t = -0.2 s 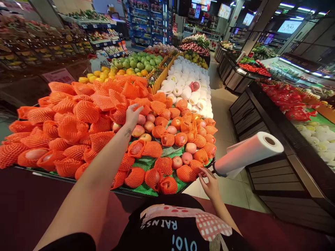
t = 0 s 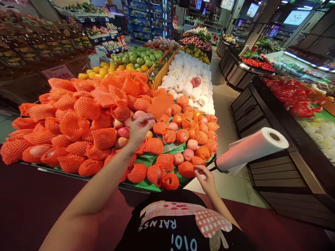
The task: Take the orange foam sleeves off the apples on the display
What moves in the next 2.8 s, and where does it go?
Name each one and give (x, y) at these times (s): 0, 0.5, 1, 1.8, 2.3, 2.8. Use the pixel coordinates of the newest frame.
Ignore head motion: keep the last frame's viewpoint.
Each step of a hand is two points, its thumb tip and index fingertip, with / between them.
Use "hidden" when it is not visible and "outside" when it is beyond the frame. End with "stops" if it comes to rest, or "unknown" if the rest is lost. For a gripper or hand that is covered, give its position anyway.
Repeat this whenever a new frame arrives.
red apple: (178, 159) (178, 159) (179, 158) (168, 166) (169, 169) (164, 169)
orange foam sleeve: (160, 105) (193, 171) (195, 205) (198, 174) (190, 164) (189, 182)
left hand: (156, 121)/(154, 119) (183, 180)/(180, 182) (179, 166)/(183, 160) (168, 175)/(171, 159) (172, 179)/(170, 161) (180, 182)/(183, 172)
right hand: (195, 171)/(194, 167) (200, 166)/(186, 171) (192, 193)/(188, 186) (199, 167)/(200, 161) (195, 161)/(193, 154) (184, 179)/(180, 165)

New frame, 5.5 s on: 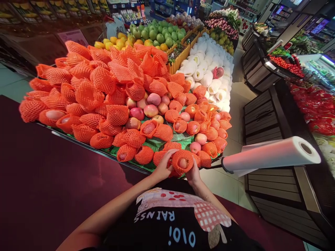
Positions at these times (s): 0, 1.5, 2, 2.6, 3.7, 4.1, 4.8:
red apple: (183, 162) (184, 165) (204, 161) (190, 148) (181, 150) stops
orange foam sleeve: (183, 162) (183, 165) (204, 161) (190, 148) (181, 150) stops
left hand: (177, 163)/(178, 152) (177, 173)/(182, 155) (180, 156)/(182, 144) (172, 158)/(176, 145) (171, 157)/(173, 140) (149, 114)/(149, 105) (148, 88)/(140, 83)
right hand: (192, 156)/(184, 154) (177, 172)/(187, 156) (197, 164)/(208, 155) (187, 153)/(189, 140) (181, 158)/(183, 144) (193, 177)/(198, 169) (187, 187)/(192, 180)

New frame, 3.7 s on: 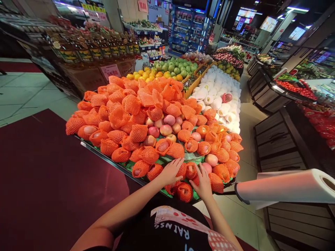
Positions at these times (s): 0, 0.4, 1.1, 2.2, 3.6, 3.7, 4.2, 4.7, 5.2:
orange foam sleeve: hidden hidden (160, 101) (188, 217) (225, 195) (220, 192) (226, 191) (228, 194) (229, 195)
left hand: (182, 177)/(185, 160) (167, 134)/(167, 126) (166, 111)/(160, 107) (173, 204)/(184, 212) (217, 182)/(218, 180) (219, 187)/(214, 176) (213, 176)/(212, 171) (205, 174)/(211, 166) (213, 170)/(207, 157)
right hand: (192, 179)/(195, 164) (204, 203)/(209, 193) (199, 215)/(204, 206) (207, 221)/(200, 214) (226, 186)/(219, 185) (228, 190)/(222, 183) (223, 188)/(221, 182) (225, 181)/(229, 188) (232, 182)/(233, 187)

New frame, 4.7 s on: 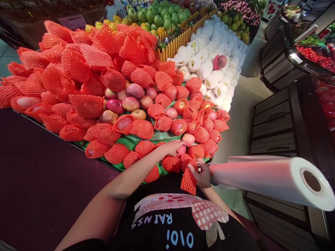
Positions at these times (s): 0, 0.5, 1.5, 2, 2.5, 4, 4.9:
pink-red apple: (180, 149) (177, 144) (169, 154) (160, 163) (155, 163) (161, 165) (171, 177)
orange foam sleeve: (190, 178) (191, 178) (182, 177) (182, 177) (184, 185) (162, 165) (173, 180)
left hand: (177, 155)/(185, 147) (179, 151)/(175, 137) (171, 157)/(168, 147) (162, 168)/(162, 153) (167, 170)/(172, 165) (148, 163)/(149, 164) (158, 176)/(166, 168)
right hand: (189, 164)/(194, 171) (197, 165)/(198, 170) (186, 164)/(186, 164) (186, 164)/(187, 166) unknown

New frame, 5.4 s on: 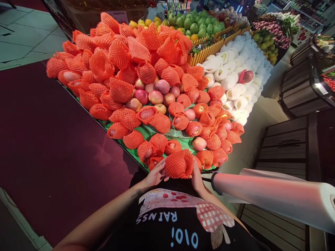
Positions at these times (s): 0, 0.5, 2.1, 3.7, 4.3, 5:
pink-red apple: (180, 165) (184, 164) (155, 171) (175, 159) (172, 158) (172, 158)
orange foam sleeve: (180, 165) (184, 164) (155, 171) (175, 159) (172, 158) (172, 158)
orange foam sleeve: hidden hidden (87, 55) hidden (145, 150) (148, 144)
left hand: (167, 163)/(172, 157) (173, 165)/(172, 161) (140, 169)/(141, 167) unknown
right hand: (189, 163)/(186, 156) (174, 178)/(179, 163) (169, 170)/(163, 166) (177, 155)/(200, 149) (150, 150)/(155, 143) (158, 147)/(156, 148)

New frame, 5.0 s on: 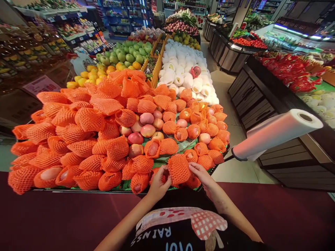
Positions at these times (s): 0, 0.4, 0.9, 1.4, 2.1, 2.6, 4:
pink-yellow apple: (204, 139) (204, 139) (203, 137) (203, 142) (177, 167) (184, 170) (188, 165)
orange foam sleeve: (178, 169) (196, 154) (203, 148) (203, 148) (205, 167) (209, 159) (203, 187)
left hand: (171, 175)/(170, 173) (178, 181)/(178, 182) (174, 182)/(173, 186) (175, 179)/(175, 172) (181, 175)/(174, 159) (187, 178)/(184, 161) (190, 180)/(184, 180)
right hand: (188, 165)/(185, 167) (198, 154)/(196, 151) (199, 140)/(205, 138) (203, 153)/(204, 134) (198, 174)/(203, 162) (209, 161)/(212, 161) (210, 170)/(213, 173)

